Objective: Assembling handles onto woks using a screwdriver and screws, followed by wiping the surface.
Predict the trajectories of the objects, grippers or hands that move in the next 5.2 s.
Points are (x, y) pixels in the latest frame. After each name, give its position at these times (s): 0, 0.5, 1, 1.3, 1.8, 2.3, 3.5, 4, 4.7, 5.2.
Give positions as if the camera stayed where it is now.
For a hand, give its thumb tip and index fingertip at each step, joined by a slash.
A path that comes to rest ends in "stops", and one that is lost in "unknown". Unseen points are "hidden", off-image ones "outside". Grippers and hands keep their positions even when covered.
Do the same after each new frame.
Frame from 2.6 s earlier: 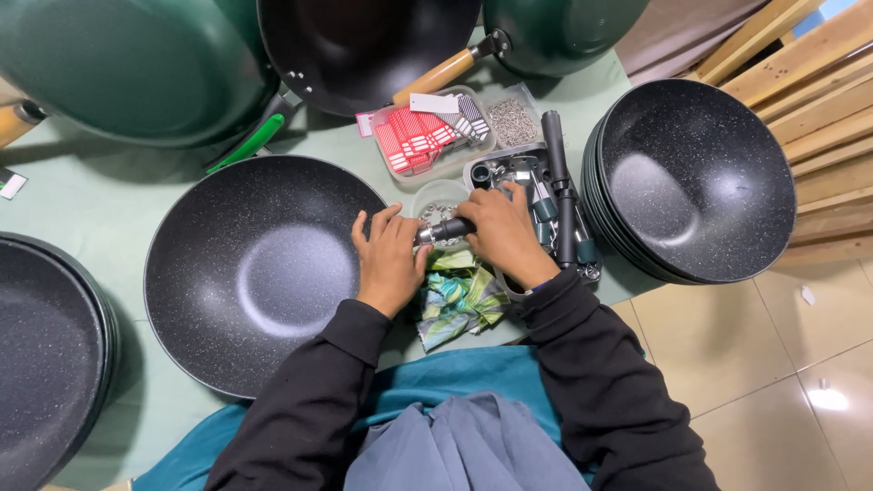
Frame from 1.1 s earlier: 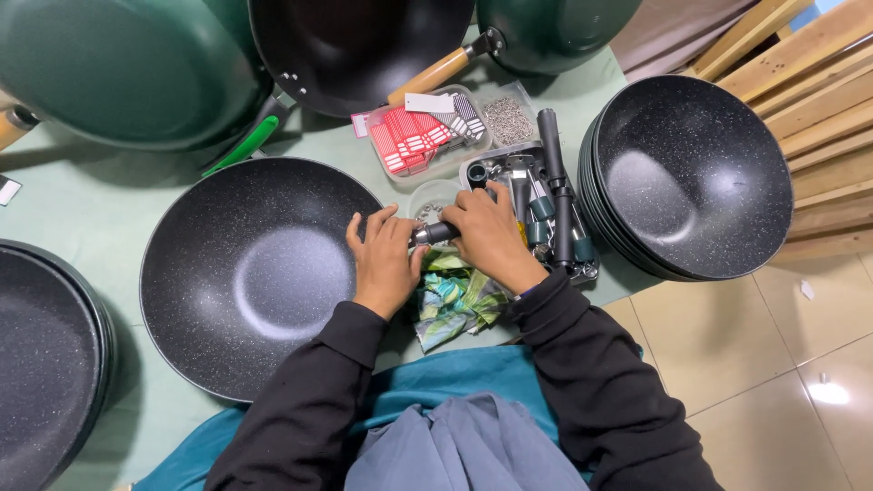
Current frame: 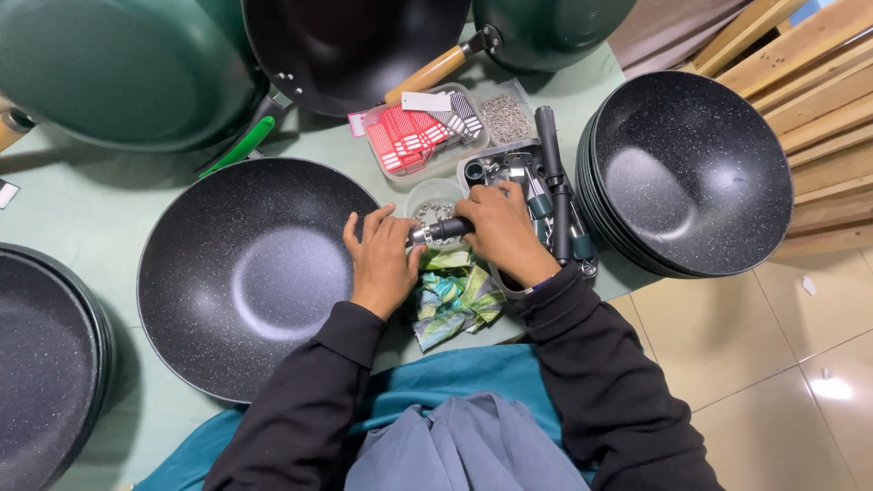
dark green handle end cap: hidden hidden hidden hidden hidden hidden hidden (485, 209) (409, 245) (368, 270)
long metal eye bolt: hidden hidden hidden hidden hidden hidden (523, 170) (486, 195) (413, 206) (367, 242)
left hand: (423, 247)/(414, 230) (422, 246)/(416, 228) (423, 248)/(419, 226) (424, 246)/(420, 225) (422, 246)/(418, 223) (410, 247)/(410, 226) (423, 251)/(411, 215) (441, 274)/(441, 249) (408, 274)/(410, 257) (368, 280)/(371, 248)
right hand: (468, 241)/(460, 217) (446, 246)/(443, 223) (444, 237)/(447, 217) (526, 188)/(521, 176) (536, 202)/(540, 190) (539, 204)/(541, 198) (532, 191)/(527, 175) (489, 204)/(483, 184) (402, 265)/(406, 221) (368, 292)/(360, 249)

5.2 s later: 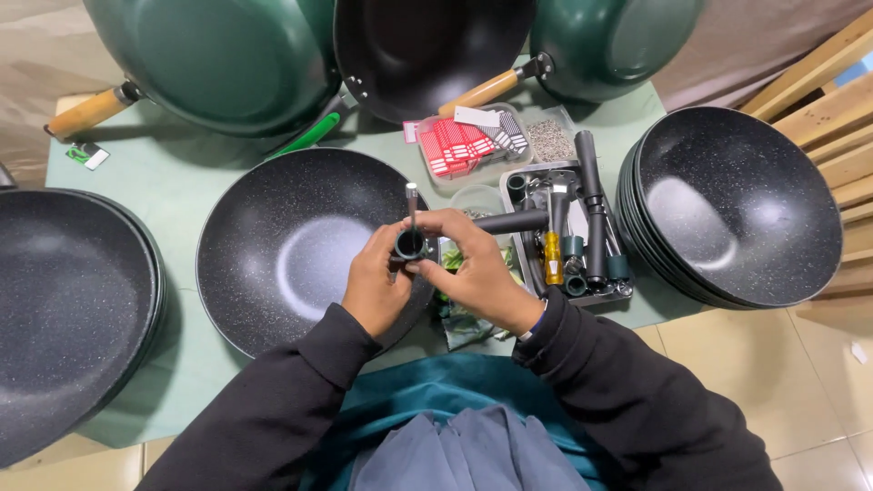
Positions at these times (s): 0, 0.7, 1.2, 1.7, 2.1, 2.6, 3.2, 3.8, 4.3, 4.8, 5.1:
dark green handle end cap: (409, 245) (384, 233) (398, 241) (363, 217) (325, 197) (337, 208) (349, 241) (335, 233) (378, 265) (381, 265) (352, 244)
long metal eye bolt: (412, 218) (354, 217) (382, 236) (416, 220) (434, 206) (431, 191) (415, 194) (404, 210) (435, 217) (438, 222) (416, 220)
left hand: (407, 258)/(414, 227) (413, 248)/(403, 219) (423, 256)/(415, 218) (396, 223)/(363, 192) (307, 191)/(331, 175) (365, 212)/(339, 188) (345, 199)/(353, 212) (339, 200)/(344, 199) (379, 239)/(387, 239) (384, 238)/(392, 239) (356, 213)/(360, 212)
right hand: (409, 263)/(407, 221) (418, 257)/(408, 234) (436, 253)/(421, 242) (468, 226)/(454, 219) (479, 218)/(462, 208) (480, 214)/(464, 203) (477, 217)/(461, 209) (479, 219)/(458, 212) (479, 195)/(477, 186) (485, 204)/(477, 198) (496, 227)/(462, 219)

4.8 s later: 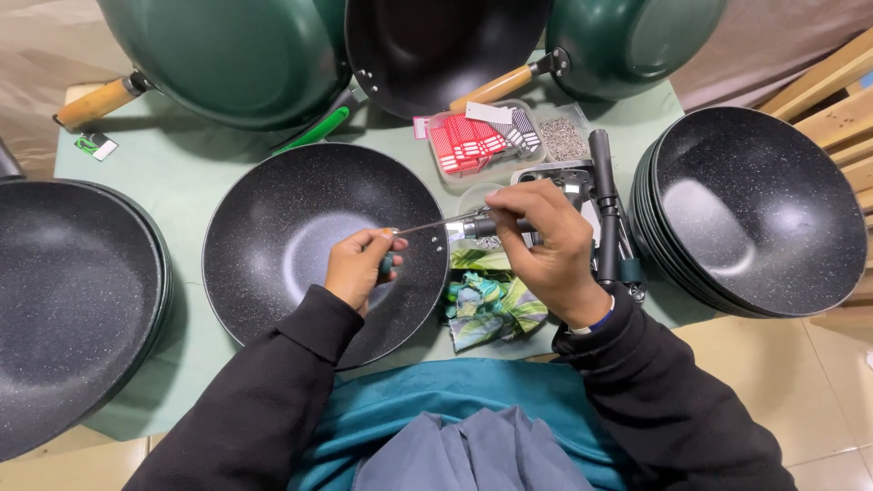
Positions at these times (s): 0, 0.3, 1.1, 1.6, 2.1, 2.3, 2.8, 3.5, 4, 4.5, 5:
dark green handle end cap: (386, 263) (357, 241) (336, 229) (340, 231) (344, 229) (344, 224) (336, 201) (336, 203) (405, 227) (432, 248) (436, 255)
long metal eye bolt: (445, 221) (422, 218) (410, 216) (406, 216) (407, 223) (404, 215) (415, 201) (408, 216) (402, 230) stops
left hand: (390, 235)/(397, 237) (361, 210)/(366, 209) (350, 195)/(351, 186) (346, 194)/(353, 187) (367, 205)/(364, 192) (370, 215)/(362, 185) (299, 186)/(334, 181) (327, 187)/(338, 171) (423, 248)/(396, 205) (400, 226)/(416, 224) (407, 233)/(419, 229)
right hand: (493, 203)/(486, 198) (505, 226)/(469, 218) (470, 243)/(461, 229) (468, 243)/(460, 231) (465, 251)/(454, 237) (466, 243)/(455, 233) (480, 225)/(466, 215) (482, 232)/(469, 225) (470, 240)/(457, 236) (454, 261)/(437, 235) (427, 267)/(417, 232)

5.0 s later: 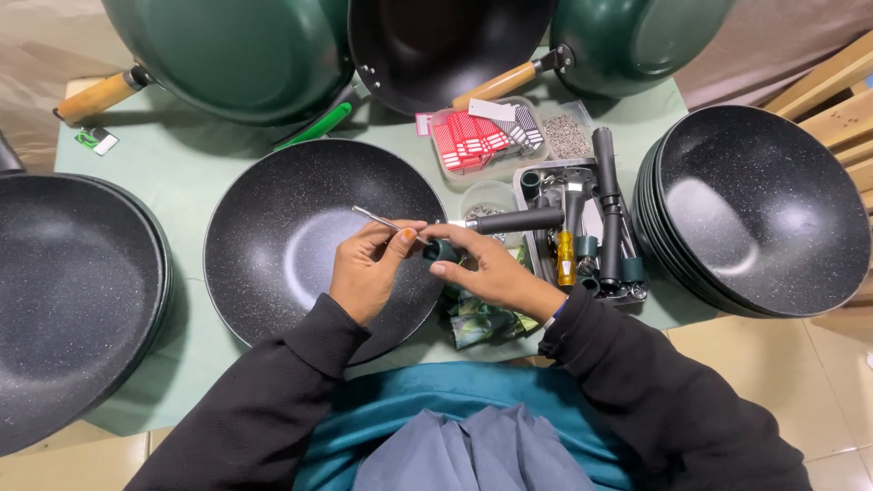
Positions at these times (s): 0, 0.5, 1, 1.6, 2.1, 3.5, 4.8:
dark green handle end cap: (441, 252) (480, 254) (657, 220) hidden hidden (581, 223) (577, 222)
long metal eye bolt: (405, 232) (451, 247) (610, 204) (627, 223) (591, 225) hidden hidden
left hand: (413, 230)/(425, 226) (451, 255)/(455, 239) (440, 253)/(443, 229) (458, 258)/(452, 220) (460, 267)/(455, 231) stops
right hand: (432, 265)/(422, 230) (477, 258)/(467, 252) (641, 215)/(638, 211) (661, 229)/(660, 225) (609, 233)/(610, 224) (560, 242)/(570, 211) (564, 237)/(565, 205)

